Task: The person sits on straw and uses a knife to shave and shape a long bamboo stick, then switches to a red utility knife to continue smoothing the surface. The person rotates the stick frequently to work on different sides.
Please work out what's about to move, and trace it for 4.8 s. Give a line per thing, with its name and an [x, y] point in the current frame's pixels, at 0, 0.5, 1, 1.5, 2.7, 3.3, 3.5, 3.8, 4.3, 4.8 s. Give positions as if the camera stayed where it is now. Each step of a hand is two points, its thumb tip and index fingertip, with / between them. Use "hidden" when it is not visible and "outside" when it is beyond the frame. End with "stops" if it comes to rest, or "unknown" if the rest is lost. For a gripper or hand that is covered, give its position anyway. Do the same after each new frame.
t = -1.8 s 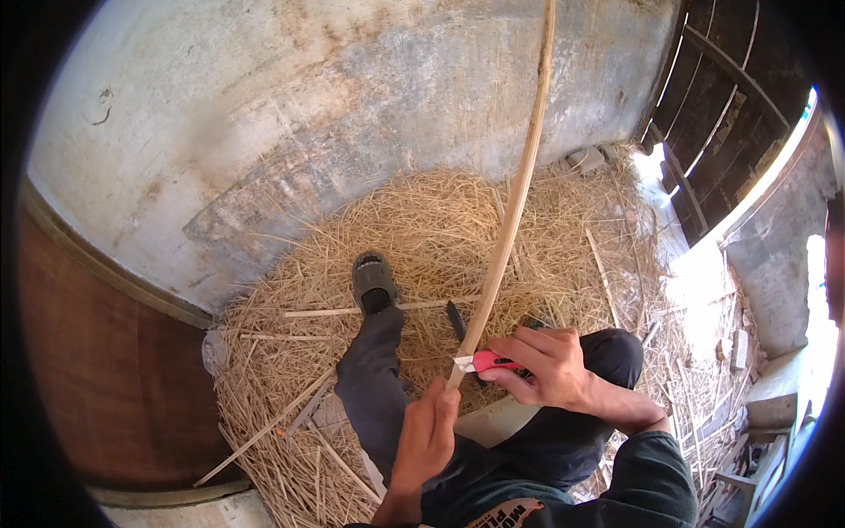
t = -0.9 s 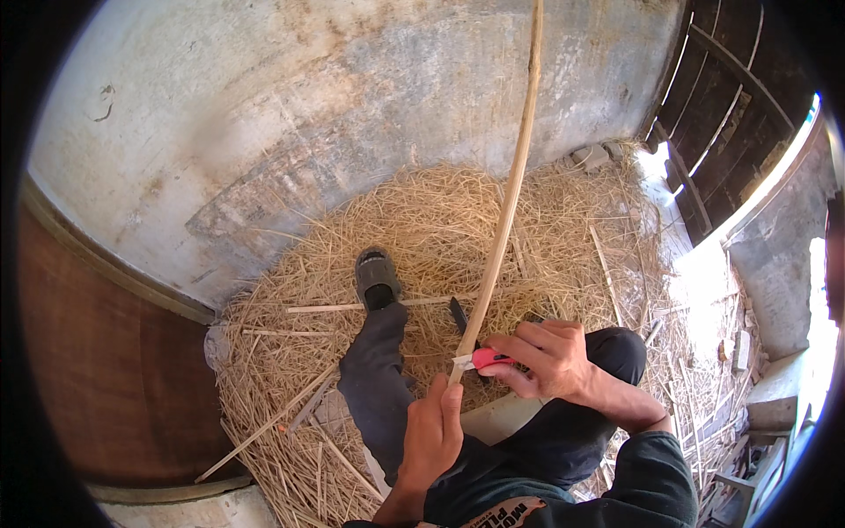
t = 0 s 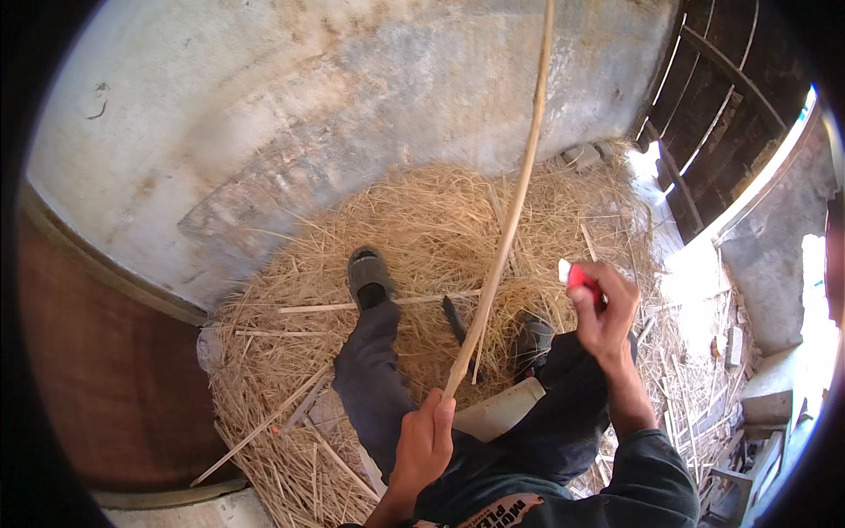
long bamboo stick: [507, 240] [513, 227] [518, 227] [515, 227] [525, 228] [529, 231] [531, 233] [532, 259] [525, 273] [519, 291]
red utility knife: [580, 280] [495, 368] [496, 355] [495, 358] [500, 361] [503, 359] [505, 361] [550, 303] [577, 233] [610, 160]
left hand: [450, 399]/[445, 418] [463, 383]/[452, 396] [465, 378]/[456, 393] [465, 385]/[457, 401] [470, 383]/[460, 396] [475, 384]/[459, 397] [476, 391]/[460, 404] [473, 410]/[458, 424] [463, 427]/[449, 440] [451, 436]/[438, 448]
right hand: [566, 282]/[572, 270] [484, 382]/[495, 352] [486, 371]/[501, 343] [487, 370]/[501, 343] [487, 378]/[501, 348] [490, 373]/[507, 342] [498, 363]/[515, 336] [534, 311]/[545, 291] [563, 234]/[569, 222] [612, 157]/[609, 164]

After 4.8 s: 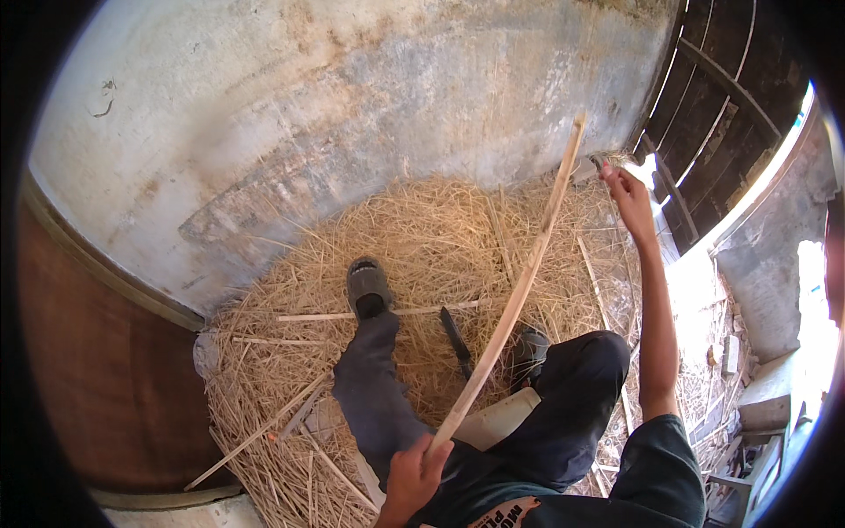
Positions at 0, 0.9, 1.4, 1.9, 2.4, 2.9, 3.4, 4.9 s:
long bamboo stick: [516, 301] [509, 244] [526, 238] [521, 237] [516, 238] [544, 285] [517, 242] [502, 248]
red utility knife: [606, 173] [545, 289] [492, 366] [487, 374] [489, 368] [610, 237] [499, 373] [526, 339]
left hand: [449, 443]/[436, 455] [457, 386]/[446, 396] [476, 383]/[455, 382] [476, 382]/[460, 378] [468, 379]/[461, 379] [470, 416]/[461, 430] [459, 388]/[457, 403] [437, 405]/[433, 422]
right hand: [608, 170]/[605, 177] [532, 303]/[533, 280] [483, 381]/[492, 351] [482, 387]/[486, 356] [484, 380]/[490, 352] [605, 244]/[604, 235] [486, 386]/[495, 356] [511, 347]/[517, 330]

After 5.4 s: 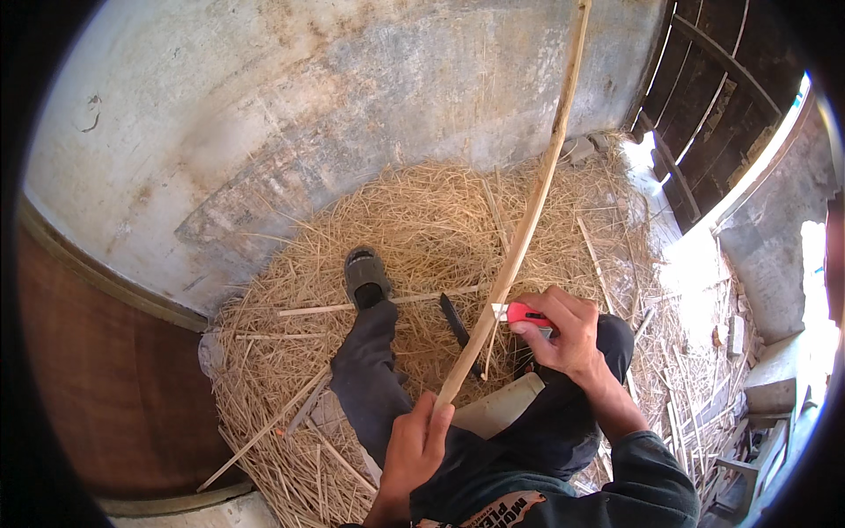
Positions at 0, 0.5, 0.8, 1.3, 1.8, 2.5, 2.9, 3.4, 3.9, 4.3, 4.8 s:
long bamboo stick: [518, 251] [517, 259] [502, 270] [474, 275] [513, 246] [508, 217] [518, 213] [515, 217] [537, 279] [496, 242] [509, 219]
red utility knife: [524, 314] [544, 270] [542, 242] [575, 210] [547, 233] [514, 339] [497, 339] [505, 325] [623, 158] [555, 250] [481, 361]
left hand: [447, 403]/[438, 419] [449, 409]/[438, 426] [447, 415]/[436, 431] [432, 413]/[428, 427] [451, 397]/[430, 392] [467, 367]/[456, 354] [470, 365]/[456, 351] [466, 367]/[456, 359] [465, 423]/[457, 419] [451, 387]/[441, 376] [483, 370]/[453, 350]
right hand: [506, 329]/[518, 306] [528, 280]/[535, 263] [545, 230]/[551, 216] [561, 214]/[556, 204] [513, 249]/[507, 256] [500, 351]/[506, 324] [483, 352]/[493, 324] [492, 336]/[502, 313] [617, 160]/[618, 155] [546, 258]/[550, 248] [476, 372]/[481, 347]

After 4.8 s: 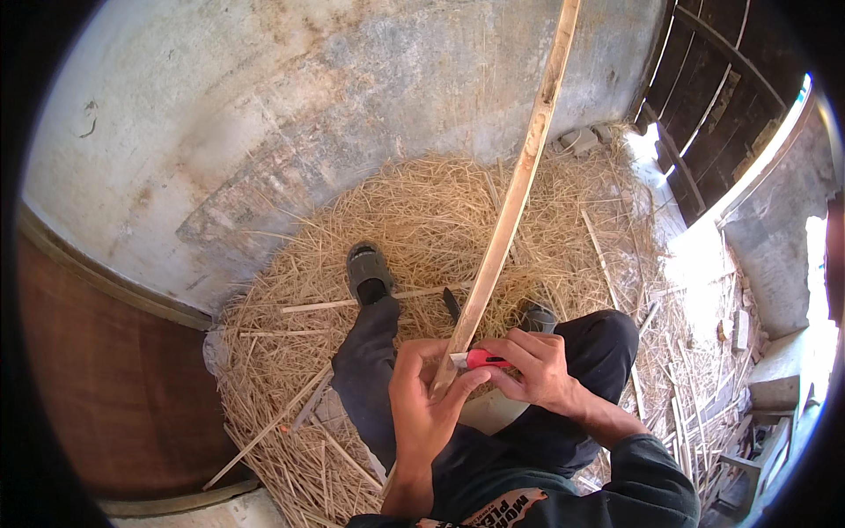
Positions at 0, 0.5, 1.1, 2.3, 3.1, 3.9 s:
long bamboo stick: [511, 214] [509, 211] [521, 228] [546, 269] [507, 227] [497, 210]
red utility knife: [483, 359] [487, 350] [560, 295] [607, 214] [585, 219] [553, 294]
left hand: [484, 370]/[454, 349] [465, 362]/[451, 350] [460, 387]/[445, 379] [466, 419]/[456, 418] [446, 391]/[467, 396] [458, 369]/[464, 365]
right hand: [478, 371]/[483, 345] [477, 363]/[487, 337] [544, 302]/[550, 291] [599, 212]/[603, 206] [587, 224]/[592, 220] [543, 304]/[547, 290]

